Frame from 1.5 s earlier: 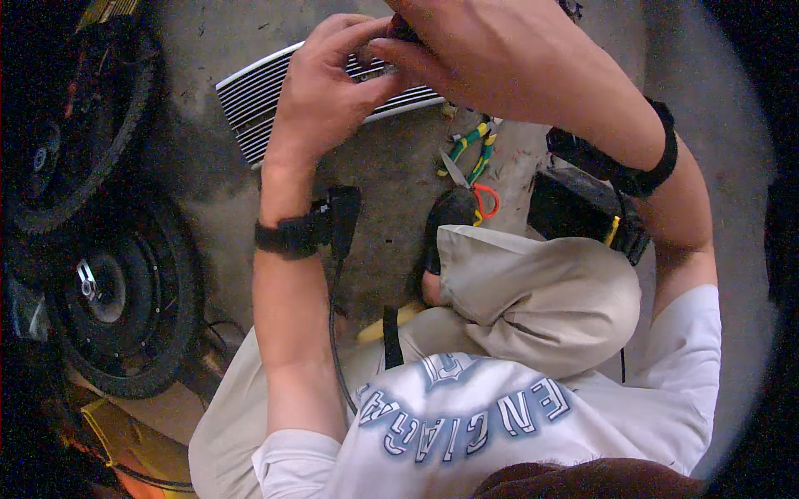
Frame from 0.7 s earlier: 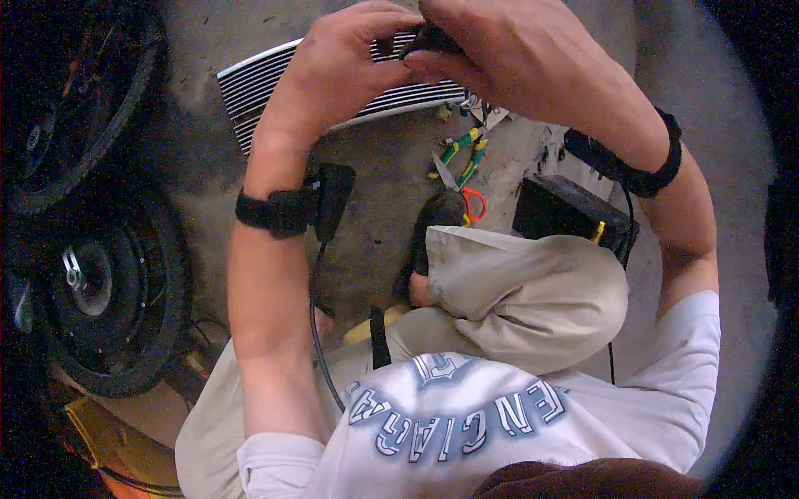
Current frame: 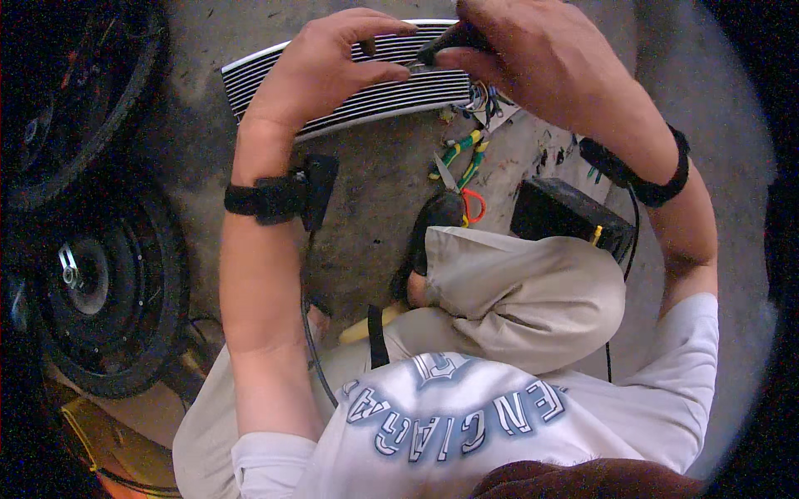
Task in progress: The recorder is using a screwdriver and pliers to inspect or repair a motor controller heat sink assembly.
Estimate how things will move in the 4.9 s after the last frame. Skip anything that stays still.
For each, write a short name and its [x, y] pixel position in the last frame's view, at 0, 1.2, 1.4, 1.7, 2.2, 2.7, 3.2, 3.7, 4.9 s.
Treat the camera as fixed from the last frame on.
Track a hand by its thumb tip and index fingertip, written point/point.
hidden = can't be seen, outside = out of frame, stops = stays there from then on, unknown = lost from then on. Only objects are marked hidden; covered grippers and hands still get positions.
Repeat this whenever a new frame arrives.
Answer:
red and black screwdriver: [449, 42] [453, 46] [435, 59] [457, 31] [439, 20] [455, 9] [455, 35] [546, 53] [435, 154]
left hand: [400, 66]/[409, 29] [352, 33]/[346, 25] [352, 32]/[347, 23] [402, 55]/[403, 15] [417, 44]/[408, 17] [399, 48]/[399, 19] [364, 23]/[357, 16] [341, 23]/[337, 16] [334, 128]/[334, 23]
right hand: [469, 62]/[491, 37] [473, 62]/[484, 30] [475, 78]/[472, 48] [462, 50]/[491, 29] [473, 53]/[461, 9] [447, 30]/[471, 13] [454, 30]/[488, 26] [546, 53]/[552, 56] [453, 149]/[453, 143]

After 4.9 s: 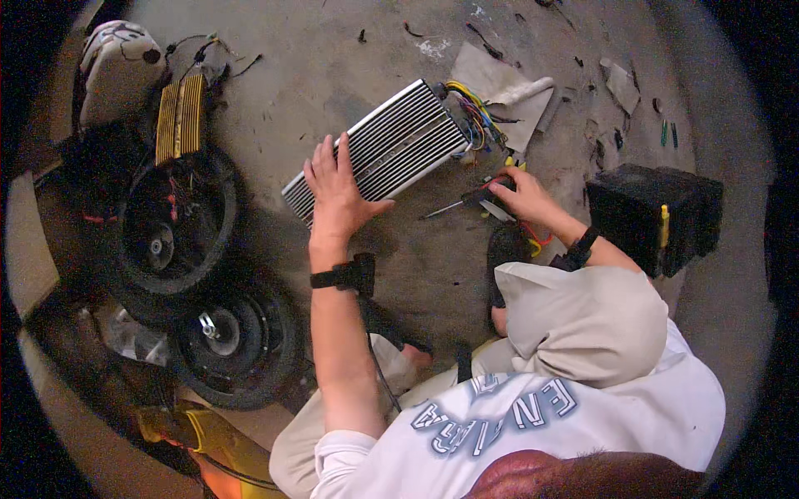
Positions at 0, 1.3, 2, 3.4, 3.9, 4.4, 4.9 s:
red and black screwdriver: [474, 196] [455, 191] stops
scissors with orange and yellow handles: [532, 236] [478, 206] [484, 202] [541, 190] stops
left hand: [385, 204]/[343, 133] [374, 198]/[337, 133] stops
right hand: [490, 185]/[495, 177] [488, 210]/[495, 196] [486, 212]/[490, 202] [479, 218]/[476, 213] [492, 223]/[491, 217] [519, 216]/[523, 210] [489, 213]/[494, 210]

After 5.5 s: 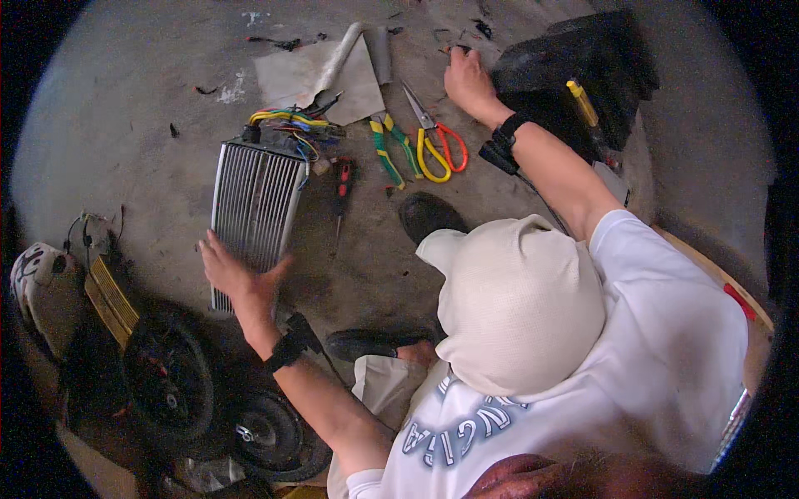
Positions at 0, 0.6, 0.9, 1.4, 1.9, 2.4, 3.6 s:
left hand: [285, 258]/[205, 229] [260, 263]/[190, 255] [246, 263]/[200, 261] [251, 254]/[200, 248] [213, 279]/[202, 279] [210, 295]/[222, 291] [297, 298]/[283, 296]
right hand: [448, 67]/[455, 55] [464, 55]/[468, 47] [449, 62]/[453, 52] [417, 95]/[415, 85] [411, 98]/[407, 89] [382, 146]/[388, 120] [398, 135]/[391, 108]

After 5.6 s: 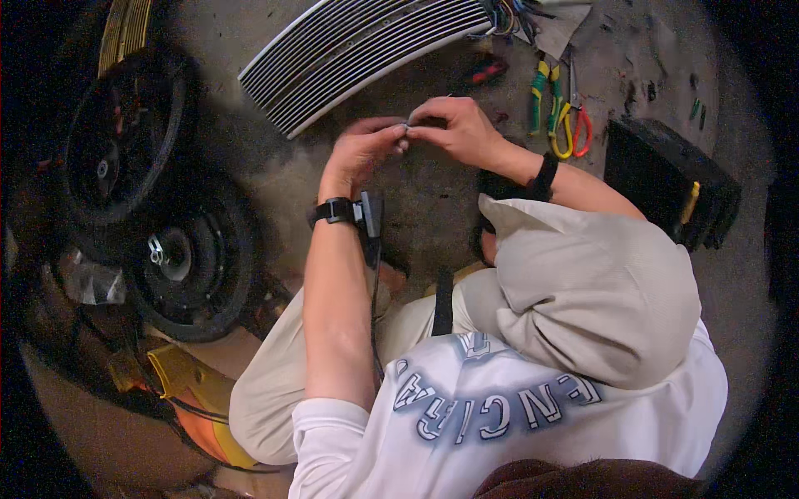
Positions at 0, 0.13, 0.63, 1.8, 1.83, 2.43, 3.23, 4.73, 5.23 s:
small metal screw: [407, 127] [415, 128] [436, 119] [424, 16] [422, 14] [412, 18] [416, 17] [406, 17] hidden
left hand: [401, 127]/[409, 126] [410, 127]/[417, 128] [430, 120]/[437, 128] [453, 72]/[447, 61] [451, 71]/[445, 59] [356, 42]/[350, 32] [363, 42]/[355, 30] [371, 41]/[365, 31] [365, 39]/[362, 31]
right hand: [413, 130]/[410, 121] [422, 132]/[419, 120] [444, 126]/[439, 114] [429, 20]/[432, 15] [426, 19]/[431, 14] [420, 20]/[425, 11] [425, 19]/[426, 10] [436, 30]/[410, 14] [456, 18]/[440, 5]

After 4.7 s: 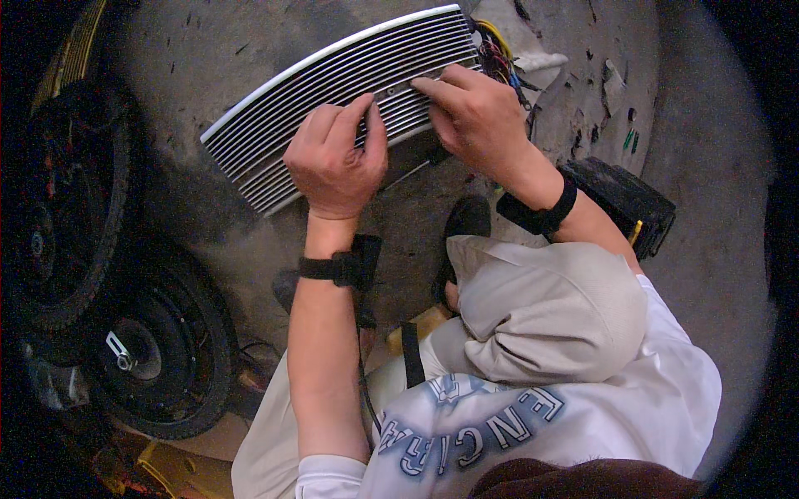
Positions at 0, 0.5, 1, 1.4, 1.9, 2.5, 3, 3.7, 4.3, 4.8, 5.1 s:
red and black screwdriver: [432, 160] [432, 160] [434, 150] [450, 164] [570, 161] [551, 121] [545, 118] [541, 116] [493, 133] [520, 144] [528, 129]
left hand: [371, 107]/[369, 96] [364, 103]/[363, 94] [357, 103]/[356, 93] [392, 120]/[360, 71] [416, 125]/[342, 46] [416, 125]/[339, 48] unknown
right hand: [438, 101]/[417, 80] [465, 94]/[452, 77] [473, 154]/[457, 136] [477, 157]/[467, 142] [578, 172]/[585, 136] [550, 134]/[559, 91] [554, 127]/[559, 87] [552, 120]/[554, 83] [526, 158]/[500, 119] [533, 147]/[529, 98] [550, 139]/[546, 85]

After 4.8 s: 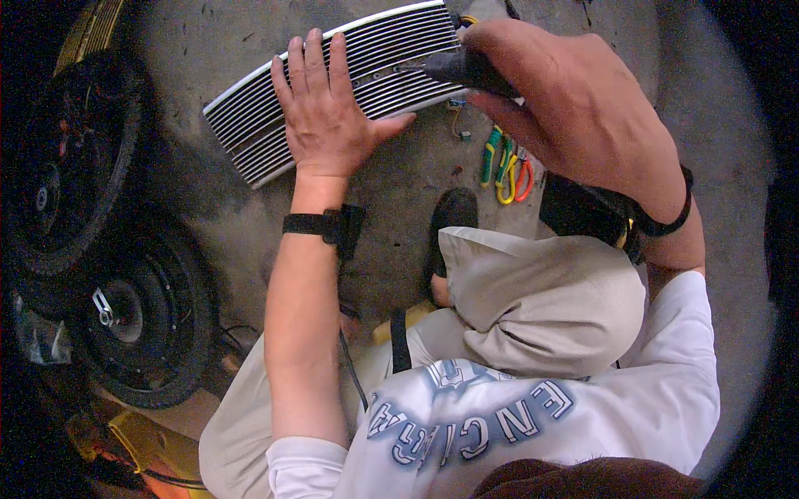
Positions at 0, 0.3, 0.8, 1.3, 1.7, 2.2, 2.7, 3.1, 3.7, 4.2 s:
red and black screwdriver: [458, 67] [472, 57] [466, 52] [471, 57] [483, 35] [543, 48] [526, 71] [514, 69] [523, 113] [499, 130]
left hand: [406, 112]/[341, 33] [404, 112]/[340, 37] [405, 115]/[342, 36] [405, 113]/[341, 33] [405, 112]/[339, 36] [391, 115]/[332, 41] [385, 121]/[375, 74] [390, 118]/[365, 62] [196, 112]/[184, 125] [222, 111]/[208, 108]
right hand: [489, 92]/[477, 45] [509, 88]/[499, 41] [503, 91]/[488, 33] [506, 87]/[502, 40] [481, 53]/[502, 26] [551, 55]/[550, 46] [534, 87]/[541, 57] [520, 89]/[528, 52] [557, 104]/[551, 87] [528, 120]/[523, 111]

